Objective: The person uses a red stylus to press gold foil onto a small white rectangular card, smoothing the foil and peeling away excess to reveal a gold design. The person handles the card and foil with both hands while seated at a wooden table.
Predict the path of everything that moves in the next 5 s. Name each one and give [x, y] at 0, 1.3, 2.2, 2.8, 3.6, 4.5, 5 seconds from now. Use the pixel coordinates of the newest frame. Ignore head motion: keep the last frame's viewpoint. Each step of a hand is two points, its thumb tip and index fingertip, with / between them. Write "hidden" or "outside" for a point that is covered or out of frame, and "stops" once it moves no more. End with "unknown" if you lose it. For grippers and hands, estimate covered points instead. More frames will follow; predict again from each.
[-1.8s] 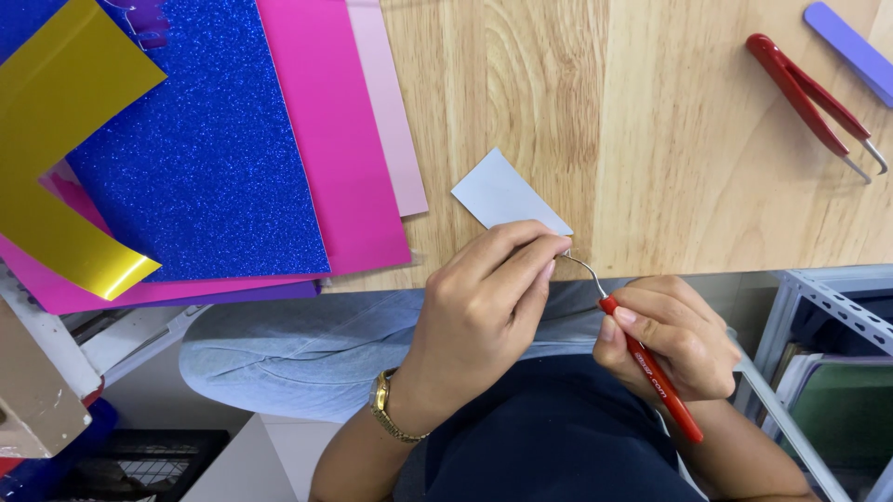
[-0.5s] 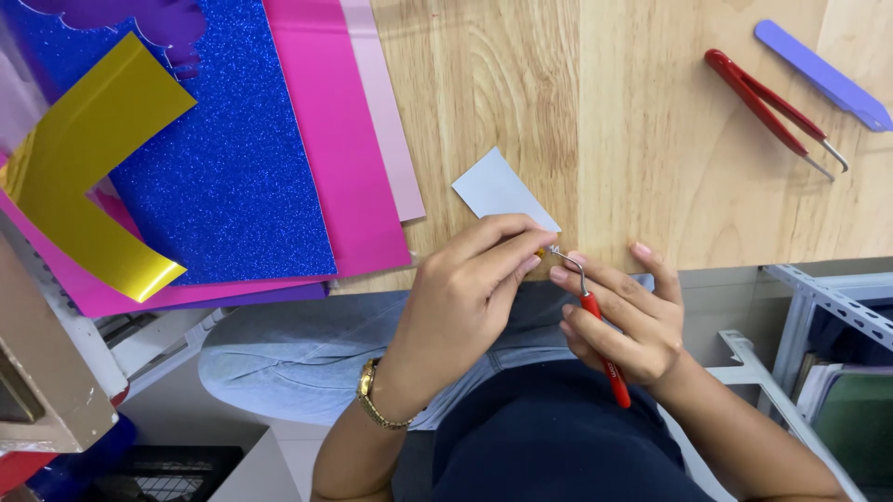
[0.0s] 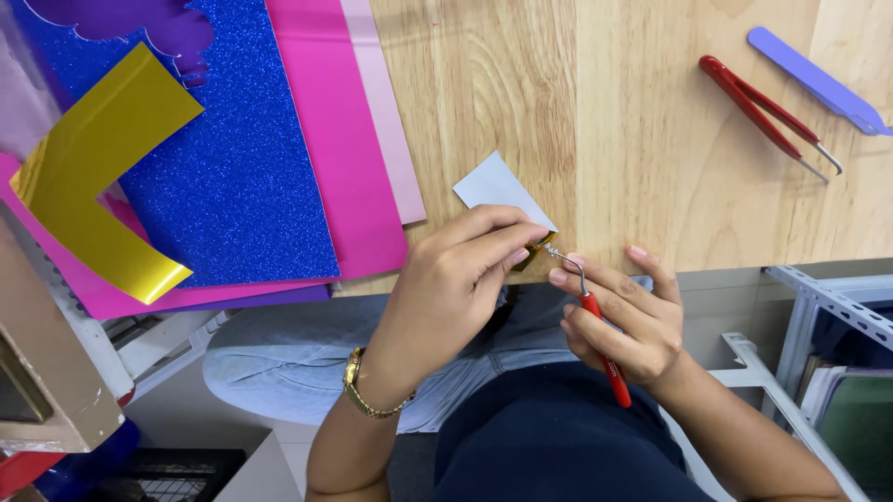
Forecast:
white-backed gold foil card: [505, 198] [515, 223] [513, 222] [500, 222] [493, 221] [505, 224] [516, 231]
left hand: [525, 250]/[547, 230] [493, 232]/[521, 221] [480, 223]/[505, 211] [432, 207]/[458, 192] [407, 190]/[432, 174] [535, 302]/[493, 236] [475, 238]/[498, 237]
right hand: [572, 320]/[572, 320] [571, 313]/[574, 321] [570, 311]/[570, 317] [570, 309]/[573, 318] [571, 311]/[571, 319] [570, 313]/[570, 315] [558, 289]/[570, 295]

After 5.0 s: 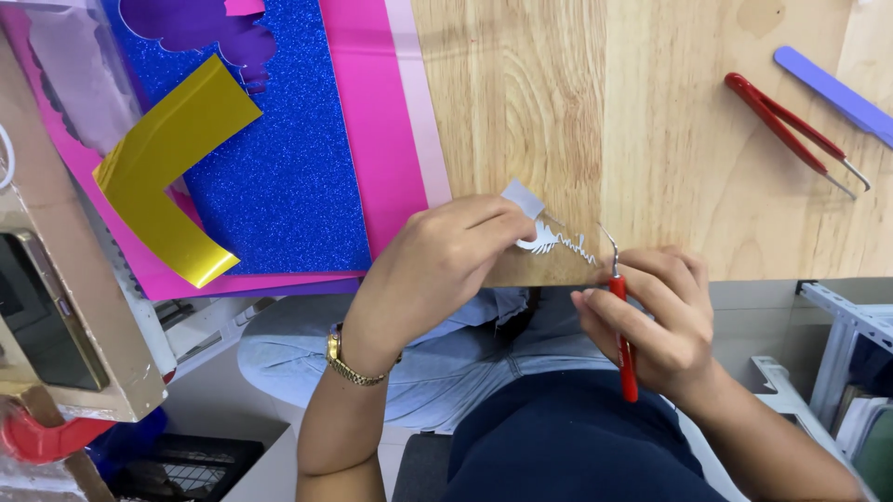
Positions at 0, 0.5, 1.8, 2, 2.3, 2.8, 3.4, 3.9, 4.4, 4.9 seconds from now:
red-handled hook tool: [622, 318] [585, 310] [582, 308] [579, 302] [589, 309] [613, 338] [605, 336] [597, 326] stops
left hand: [501, 238]/[522, 237] [519, 242]/[521, 244] [504, 245]/[520, 239] [499, 256]/[522, 242] [506, 243]/[509, 243] [526, 253]/[533, 244] stops
right hand: [578, 291]/[590, 297] [581, 289]/[569, 302] [565, 280]/[568, 307] [563, 272]/[561, 300] [566, 286]/[570, 307] [586, 323]/[599, 318] [581, 335]/[590, 325] [596, 334]/[580, 332] stops

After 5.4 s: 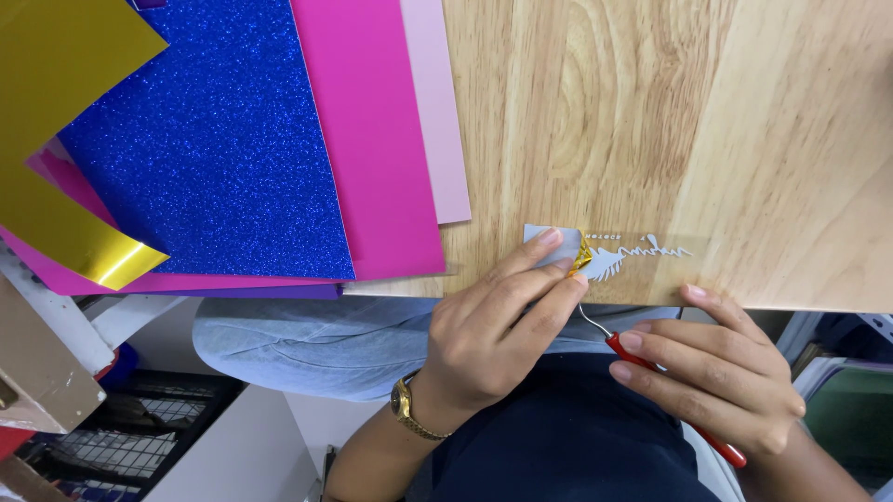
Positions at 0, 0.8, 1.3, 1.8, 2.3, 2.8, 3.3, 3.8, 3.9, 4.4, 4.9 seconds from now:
red-handled hook tool: [646, 367] [689, 356] [694, 357] [693, 356] [692, 356] [695, 358] [695, 357] [677, 355] [679, 360] [774, 394] [665, 356]
white-backed gold foil card: [597, 258] [591, 260] [596, 262] [598, 260] [598, 260] [598, 260] [600, 260] [597, 271] [594, 273] [645, 270] [617, 261]
left hand: [568, 286]/[581, 277] [586, 287]/[575, 282] [600, 291]/[577, 279] [593, 281]/[582, 273] [584, 277]/[576, 287] [570, 272]/[569, 283] [571, 280]/[565, 276] [595, 277]/[550, 293] [582, 255]/[544, 279] [653, 284]/[613, 282] [636, 262]/[635, 241]
right hand: [641, 371]/[614, 367] [647, 346]/[642, 338] [653, 338]/[645, 338] [660, 331]/[647, 337] [664, 333]/[650, 342] [669, 338]/[654, 347] [668, 340]/[655, 346] [652, 330]/[639, 343] [654, 334]/[639, 347] [703, 375]/[701, 361] [639, 332]/[639, 344]

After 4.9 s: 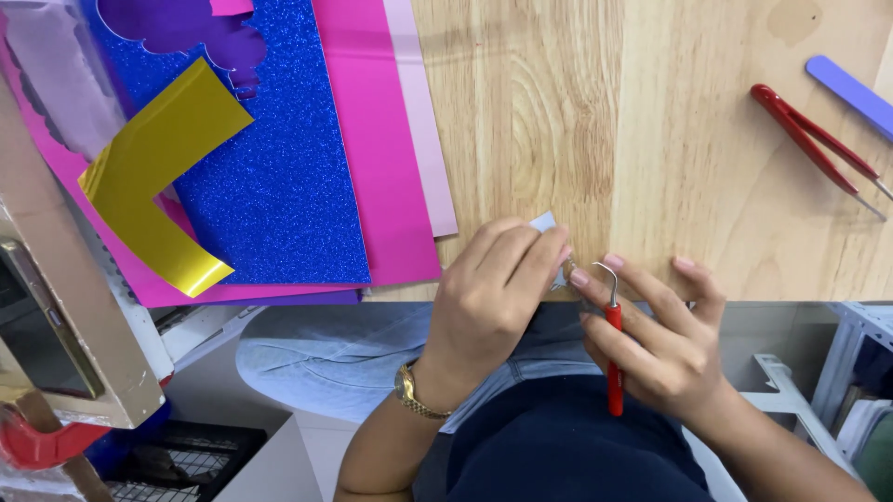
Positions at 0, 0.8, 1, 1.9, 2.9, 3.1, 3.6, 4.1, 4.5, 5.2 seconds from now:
red-handled hook tool: [614, 335] [611, 314] [610, 311] [612, 311] [639, 322] [639, 321] [634, 319] stops
white-backed gold foil card: [561, 254] [558, 255] [555, 259] [551, 264] [591, 280] [588, 278] [581, 279] [582, 276] [576, 276] [573, 274]
left hand: [565, 246]/[563, 232] [551, 247]/[546, 243] [549, 245]/[543, 243] [529, 242]/[526, 247] [588, 251]/[599, 237] [579, 249]/[591, 243] [580, 241]/[585, 234] [572, 239]/[575, 235] [562, 253]/[562, 249] [546, 263]/[546, 260]
right hand: [591, 316]/[593, 327] [564, 297]/[589, 308] [563, 296]/[594, 305] [567, 297]/[592, 300] [606, 294]/[609, 305] [602, 297]/[611, 311] [609, 293]/[593, 294] [607, 292]/[603, 305] [611, 293]/[600, 303] [606, 290]/[610, 311]

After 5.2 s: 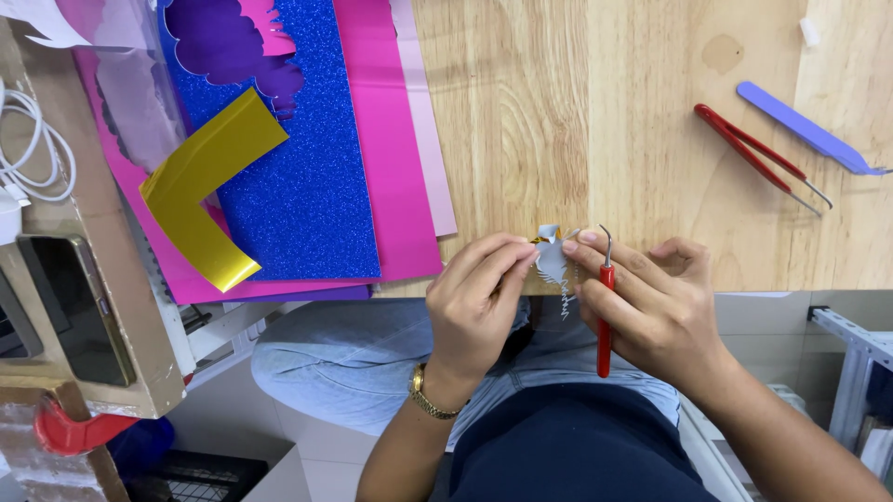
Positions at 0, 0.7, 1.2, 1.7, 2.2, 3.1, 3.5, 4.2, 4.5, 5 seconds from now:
red-handled hook tool: [606, 298] [606, 295] [628, 305] [685, 325] [637, 327] [625, 314] [626, 315] [621, 309] [623, 317] [650, 321]
white-backed gold foil card: [553, 261] [567, 265] [561, 275] [577, 315] [576, 289] [576, 278] [575, 278] [577, 270] [588, 246] [599, 250]
left hand: [529, 250]/[529, 247] [574, 275]/[556, 284] [550, 246]/[548, 249] [607, 255]/[625, 245] [588, 257]/[607, 234] [574, 255]/[583, 247] [570, 257]/[572, 264] [565, 259]/[574, 258] [591, 254]/[579, 240] [589, 248]/[578, 254]
right hand: [582, 275]/[587, 294] [583, 280]/[586, 285] [611, 291]/[605, 293] [644, 292]/[653, 317] [606, 306]/[611, 325] [601, 298]/[611, 304] [597, 299]/[613, 308] [593, 297]/[611, 305] [580, 306]/[611, 313] [603, 301]/[640, 317]

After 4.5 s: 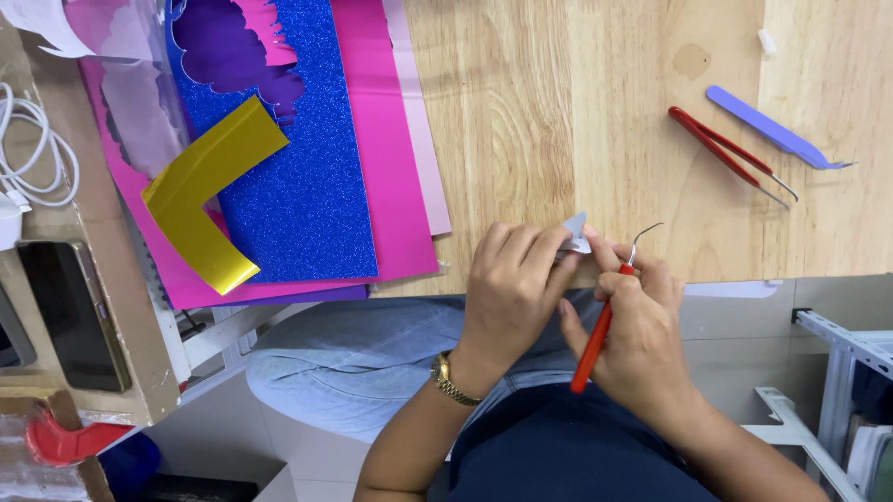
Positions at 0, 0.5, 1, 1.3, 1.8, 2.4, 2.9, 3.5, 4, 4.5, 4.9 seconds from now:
red-handled hook tool: [610, 307] [635, 309] [639, 317] [632, 319] stops
white-backed gold foil card: [575, 240] [585, 243] [586, 245] [594, 242] [594, 246] [576, 246] [571, 250] [563, 252] [550, 257] [542, 259] [534, 262]
left hand: [578, 246]/[566, 233] [576, 241]/[566, 247] [586, 249]/[576, 233] [608, 247]/[571, 256] [588, 244]/[575, 250] [566, 247]/[560, 246] [559, 247]/[549, 251] [549, 253]/[540, 259] [530, 253]/[521, 259] [513, 252]/[508, 260] [498, 258]/[498, 264]
right hand: [570, 298]/[599, 303] [591, 292]/[625, 305] [598, 300]/[627, 318] [594, 296]/[621, 318] [599, 287]/[611, 312] stops

